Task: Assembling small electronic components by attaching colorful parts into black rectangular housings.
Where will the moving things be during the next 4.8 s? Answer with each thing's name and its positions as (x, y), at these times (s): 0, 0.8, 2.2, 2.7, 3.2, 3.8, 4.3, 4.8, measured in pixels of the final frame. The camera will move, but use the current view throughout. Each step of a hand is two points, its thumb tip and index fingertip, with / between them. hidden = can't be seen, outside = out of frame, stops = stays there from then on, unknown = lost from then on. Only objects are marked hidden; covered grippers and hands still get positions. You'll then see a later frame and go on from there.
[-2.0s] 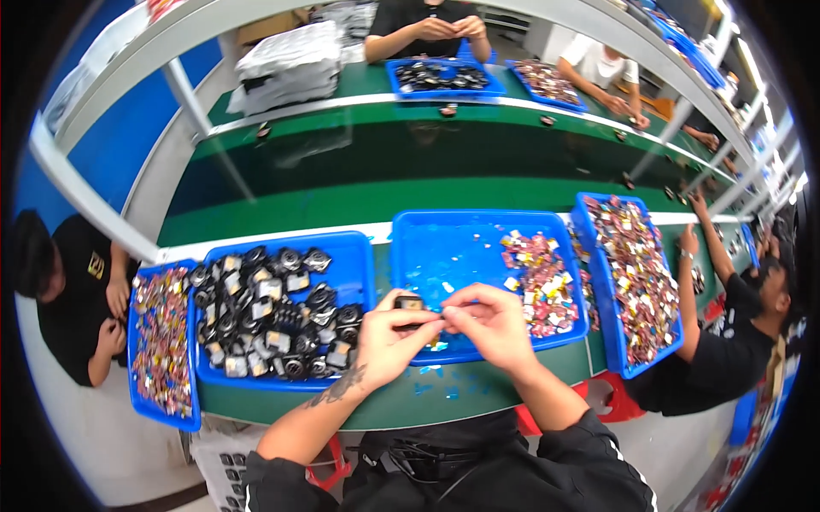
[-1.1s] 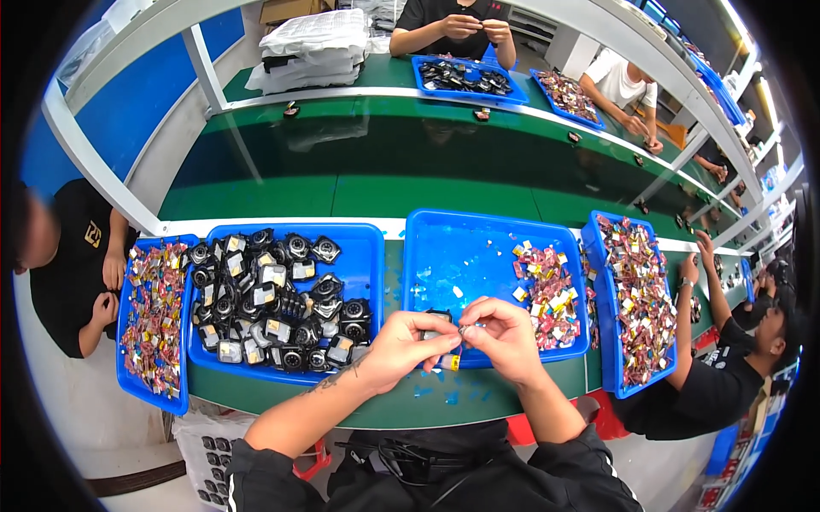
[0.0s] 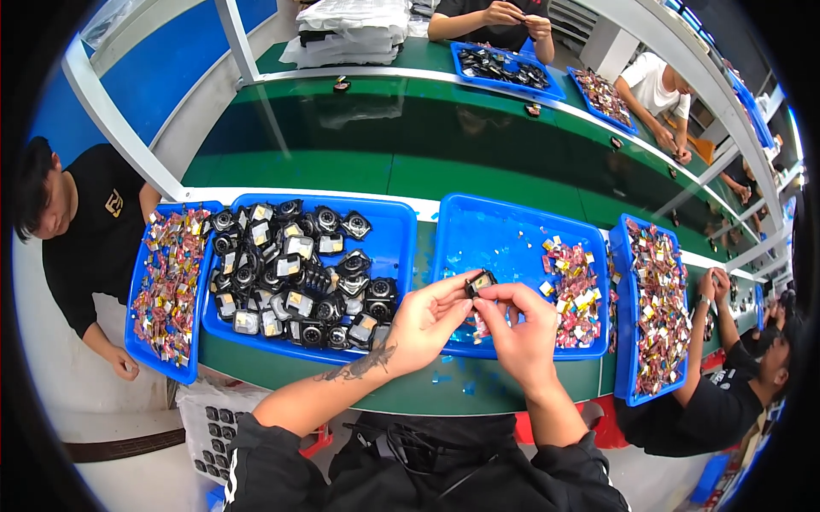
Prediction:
black rectangular housing: (480, 284) (522, 296) (505, 312) (508, 299) (463, 319) (540, 178) (560, 188) (560, 188)
red circuit board with battery: (478, 324) (523, 315) (504, 335) (507, 322) (458, 335) (524, 181) (558, 194) (558, 194)
black rectangular housing: hidden hidden hidden hidden hidden (353, 262) (428, 267) (435, 285)
left hand: (468, 305)/(478, 272) (467, 318)/(480, 282) (480, 340)/(485, 330) (477, 327)/(491, 301) (476, 323)/(488, 277) (356, 266)/(346, 252) (428, 266)/(434, 263) (441, 277)/(441, 268)
right hand: (483, 302)/(486, 288) (481, 312)/(492, 308) (495, 341)/(499, 326) (493, 321)/(514, 308) (490, 317)/(509, 287) (515, 181)/(528, 173) (549, 255)/(556, 250) (569, 248)/(574, 243)

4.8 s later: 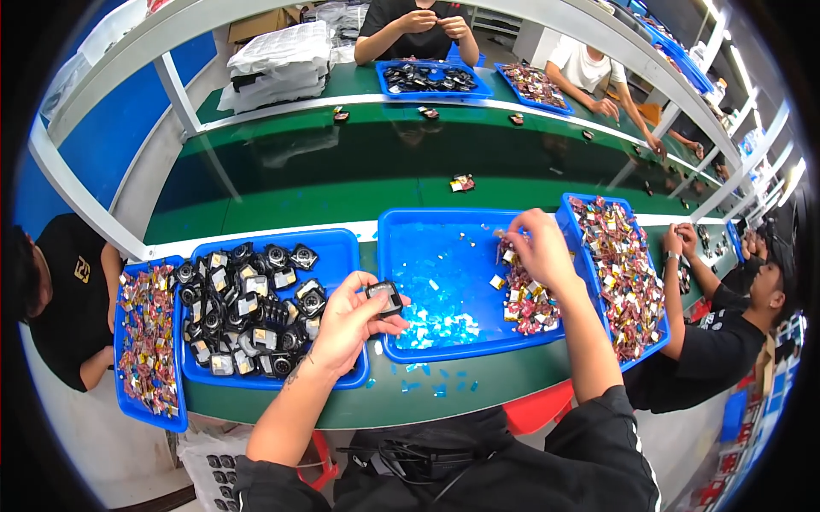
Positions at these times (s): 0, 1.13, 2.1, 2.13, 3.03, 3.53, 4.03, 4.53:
black rectangular housing: (383, 298) (371, 290) (395, 304) (397, 304) (397, 301) (391, 294) (398, 310) (416, 306)
red circuit board with battery: (507, 246) (423, 300) (450, 337) (451, 337) (442, 321) (449, 305) (431, 334) (434, 339)
left hand: (386, 290)/(387, 282) (421, 311)/(405, 279) (430, 339)/(427, 327) (430, 338)/(428, 326) (428, 333)/(427, 322) (394, 303)/(381, 269) (408, 313)/(409, 303) (419, 310)/(420, 294)
right hand: (513, 238)/(517, 232) (455, 311)/(449, 300) (439, 317)/(439, 326) (438, 318)/(438, 327) (434, 299)/(437, 300) (466, 282)/(455, 281) (435, 307)/(420, 307) (436, 327)/(429, 311)

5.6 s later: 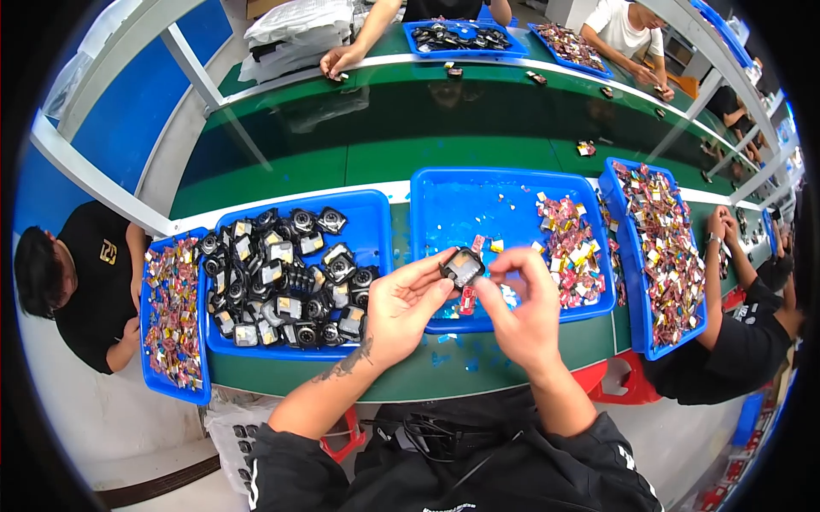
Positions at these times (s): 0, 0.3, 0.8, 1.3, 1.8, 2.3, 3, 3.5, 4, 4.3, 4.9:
black rectangular housing: (463, 266) (447, 268) (452, 291) (465, 298) (467, 284) (466, 282) (445, 288) (497, 146) stops
red circuit board with battery: (466, 300) (461, 296) (462, 318) (485, 314) (473, 308) (466, 314) (442, 316) (487, 154) (500, 156) stops
black rectangular housing: hidden hidden hidden hidden hidden hidden hidden (338, 264) (411, 221) (413, 234) (446, 246)
red circuit board with battery: (482, 244) (482, 244) (482, 244) (482, 244) (482, 244) (482, 244) (482, 244) (482, 244) (484, 243) (487, 258) (457, 311)
left hand: (450, 289)/(453, 251) (441, 289)/(461, 268) (457, 315)/(472, 293) (456, 319)/(467, 303) (466, 309)/(477, 279) (466, 309)/(474, 274) (463, 297)/(464, 243) (344, 285)/(337, 264) (417, 215)/(416, 210) (420, 228)/(421, 222) (473, 289)/(476, 269)
right hand: (469, 290)/(491, 274) (482, 294)/(486, 284) (488, 310)/(483, 302) (482, 313)/(483, 311) (488, 298)/(510, 283) (484, 301)/(509, 296) (486, 292)/(503, 263) (489, 157)/(500, 144) (480, 252)/(486, 239) (503, 249)/(511, 231) (499, 281)/(497, 276)

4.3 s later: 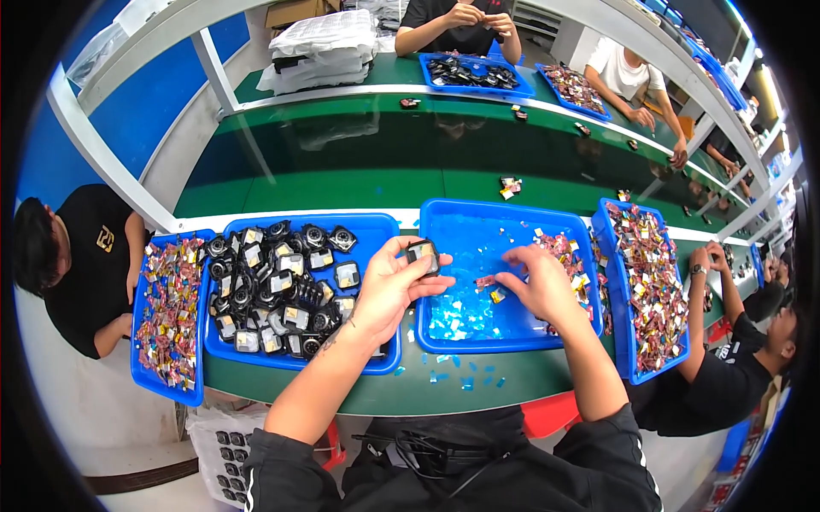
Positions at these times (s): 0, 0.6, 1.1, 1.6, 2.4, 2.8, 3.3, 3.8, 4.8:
black rectangular housing: (423, 257) (452, 271) (415, 240) (413, 245) (457, 287) (464, 314) (442, 277) (456, 274) (474, 283)
red circuit board with battery: (488, 284) (459, 328) (418, 383) (442, 364) (488, 325) (483, 320) (468, 308) (468, 310) (475, 308)
left hand: (431, 252)/(431, 247) (475, 312)/(479, 293) (440, 257)/(447, 250) (438, 266)/(445, 258) (476, 321)/(477, 308) (463, 323)/(467, 314) (468, 306)/(464, 299) (454, 286)/(452, 244) (462, 299)/(473, 268)
right hand: (501, 278)/(510, 261) (500, 305)/(498, 300) (447, 396)/(451, 384) (413, 385)/(416, 378) (492, 313)/(491, 309) (482, 316)/(478, 323) (490, 294)/(485, 282) (474, 296)/(469, 281) (478, 296)/(491, 293)

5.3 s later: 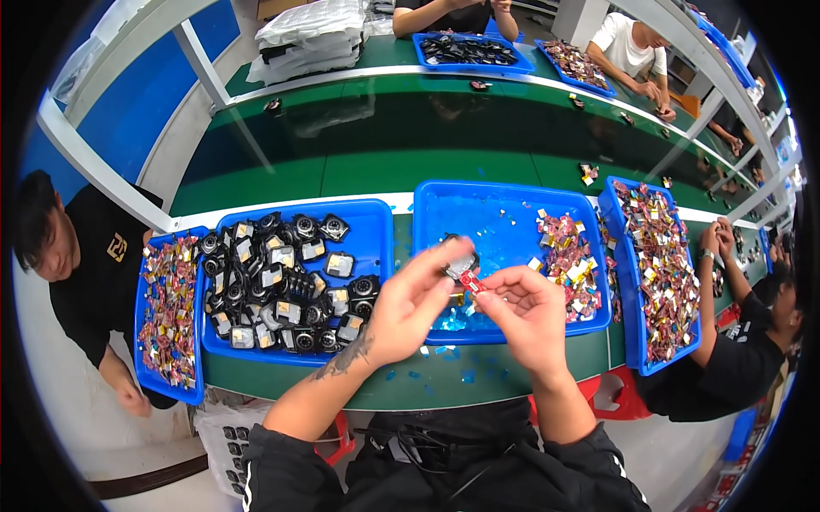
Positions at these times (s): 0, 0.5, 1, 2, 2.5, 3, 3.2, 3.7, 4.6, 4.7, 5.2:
black rectangular housing: (460, 262) (453, 284) (458, 280) (428, 225) (473, 146) (501, 149) stops
red circuit board with battery: (469, 283) (459, 316) (455, 292) (426, 236) (462, 148) (494, 151) stops
black rectangular housing: hidden hidden hidden (324, 230) (324, 230) (336, 222) (355, 250) (446, 259) (427, 273) (425, 275) (435, 282)
red circuit board with battery: hidden hidden hidden hidden hidden hidden hidden (550, 229) (453, 306) (457, 298) (471, 301)
left hand: (451, 284)/(466, 246) (454, 311)/(467, 295) (461, 305)/(475, 270) (416, 294)/(381, 225) unknown
right hand: (480, 297)/(482, 283) (490, 302)/(490, 294) (478, 287)/(491, 263) (462, 227)/(463, 199) (489, 148)/(491, 133) (338, 239)/(348, 220) (358, 242)/(353, 256) (549, 233)/(557, 230) (472, 291)/(468, 273) (473, 293)/(467, 279) (477, 297)/(480, 289)

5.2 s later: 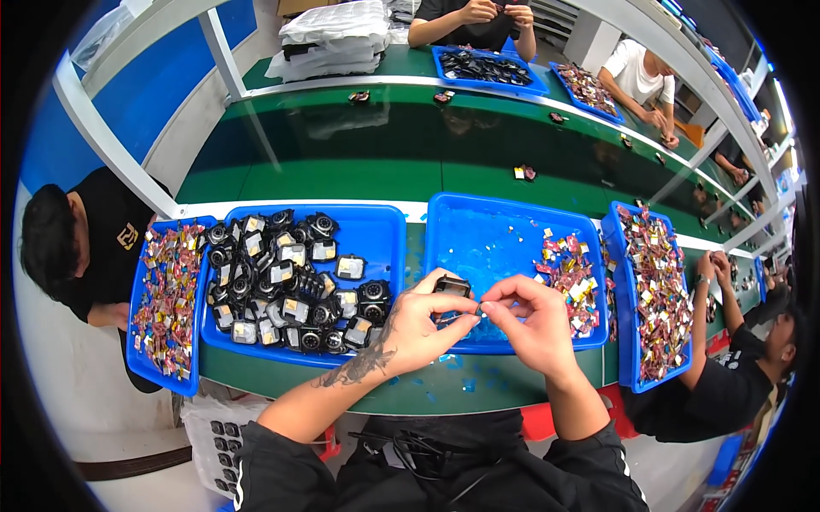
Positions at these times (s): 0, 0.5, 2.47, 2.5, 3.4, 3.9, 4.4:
black rectangular housing: (451, 289) (451, 288) (473, 288) (474, 288) (483, 290) (495, 300) (480, 281)
red circuit board with battery: (478, 311) (480, 312) (470, 315) (470, 316) (479, 322) (474, 331) (474, 311)
left hand: (471, 321)/(474, 308) (471, 316)/(472, 304) (467, 306)/(476, 276) (467, 306)/(476, 276) (471, 312)/(481, 278) (467, 318)/(481, 284) (455, 298)/(460, 260)
right hand: (485, 307)/(488, 300) (489, 308)/(494, 302) (480, 300)/(482, 292) (481, 300)/(482, 292) (483, 306)/(488, 300) (479, 311)/(507, 300) (484, 321)/(493, 298)

